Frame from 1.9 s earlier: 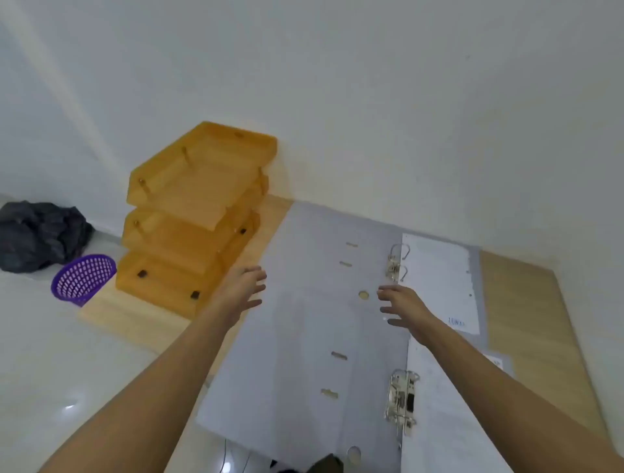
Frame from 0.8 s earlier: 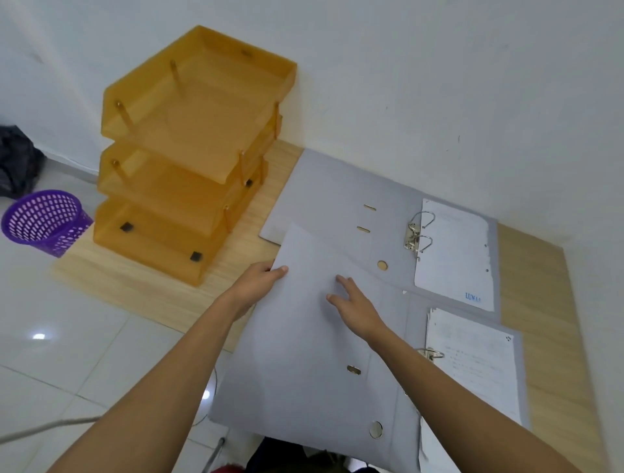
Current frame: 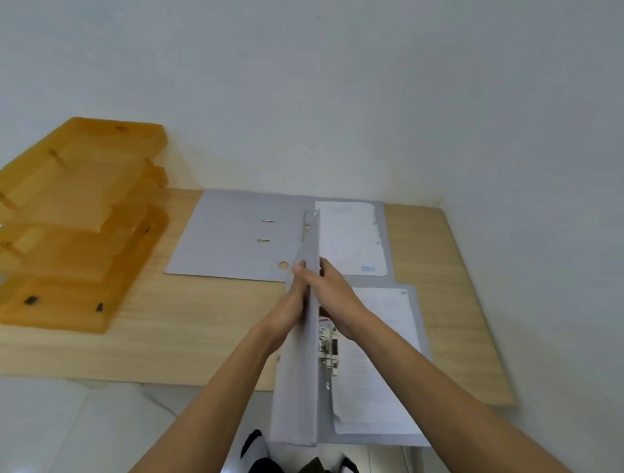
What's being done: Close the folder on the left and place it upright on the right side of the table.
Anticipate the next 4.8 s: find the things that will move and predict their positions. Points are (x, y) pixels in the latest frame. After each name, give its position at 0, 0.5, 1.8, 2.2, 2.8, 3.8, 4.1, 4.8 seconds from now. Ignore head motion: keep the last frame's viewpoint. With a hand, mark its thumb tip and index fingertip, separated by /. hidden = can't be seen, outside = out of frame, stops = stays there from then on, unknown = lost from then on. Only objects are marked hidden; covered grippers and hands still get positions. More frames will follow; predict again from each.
grey lever arch folder: (336, 366) (366, 353) (360, 357) (365, 358) (407, 324) (472, 244) (471, 223) (460, 209)
left hand: (311, 269)/(324, 264) (346, 339)/(329, 303) (327, 334)/(319, 339) (334, 330)/(329, 343) (434, 288)/(432, 291) (486, 270)/(467, 220) (494, 245)/(469, 207) (484, 235)/(469, 200)
right hand: (296, 263)/(299, 258) (416, 334)/(425, 309) (359, 368)/(361, 328) (357, 367)/(365, 329) (438, 275)/(434, 272) (488, 268)/(493, 271) (494, 243)/(490, 251) (493, 238)/(482, 242)

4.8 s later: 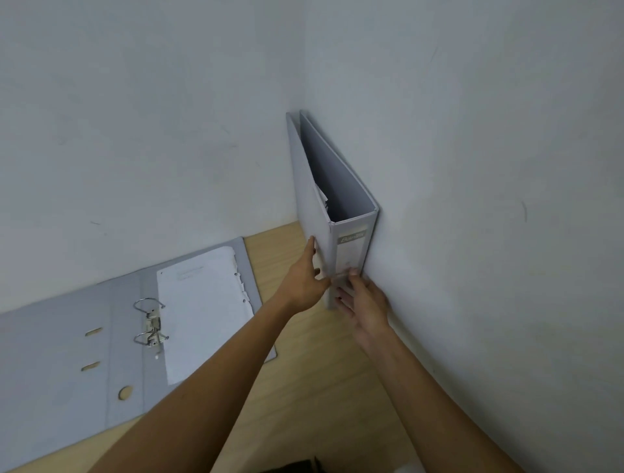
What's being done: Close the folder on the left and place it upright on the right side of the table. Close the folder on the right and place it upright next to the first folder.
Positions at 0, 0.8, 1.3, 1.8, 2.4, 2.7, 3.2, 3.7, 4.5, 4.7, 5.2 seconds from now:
grey lever arch folder: (330, 215) (352, 204) stops
grey lever arch folder: (122, 341) (122, 341) (122, 341) (135, 340) (120, 354) (63, 384) (111, 368) (169, 362) (186, 360) (183, 346) (180, 311)
left hand: (336, 277)/(312, 233) (80, 402)/(75, 382) outside outside outside outside outside/(7, 349) (93, 397)/(78, 384) (116, 397)/(116, 384) (100, 359)/(133, 350) (144, 345)/(151, 316)
right hand: (349, 273)/(343, 275) (161, 361)/(161, 359) (73, 391)/(77, 388) (33, 396)/(51, 363) outside/(37, 379) outside outside (145, 330)/(153, 281) (143, 377)/(176, 346) (132, 337)/(170, 313) (91, 342)/(130, 273)

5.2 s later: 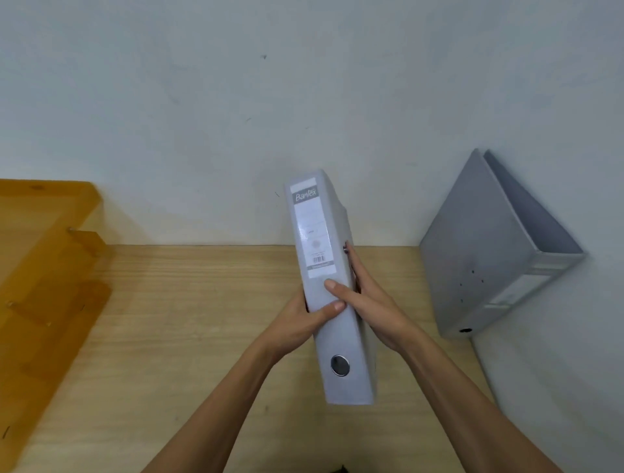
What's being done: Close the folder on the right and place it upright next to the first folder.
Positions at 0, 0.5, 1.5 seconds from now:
grey lever arch folder: (333, 288) (388, 291) (456, 264)
left hand: (342, 301)/(338, 281) (389, 369)/(381, 312) (466, 325)/(434, 267)
right hand: (323, 282)/(341, 240) (394, 361)/(401, 295) (470, 320)/(495, 309)

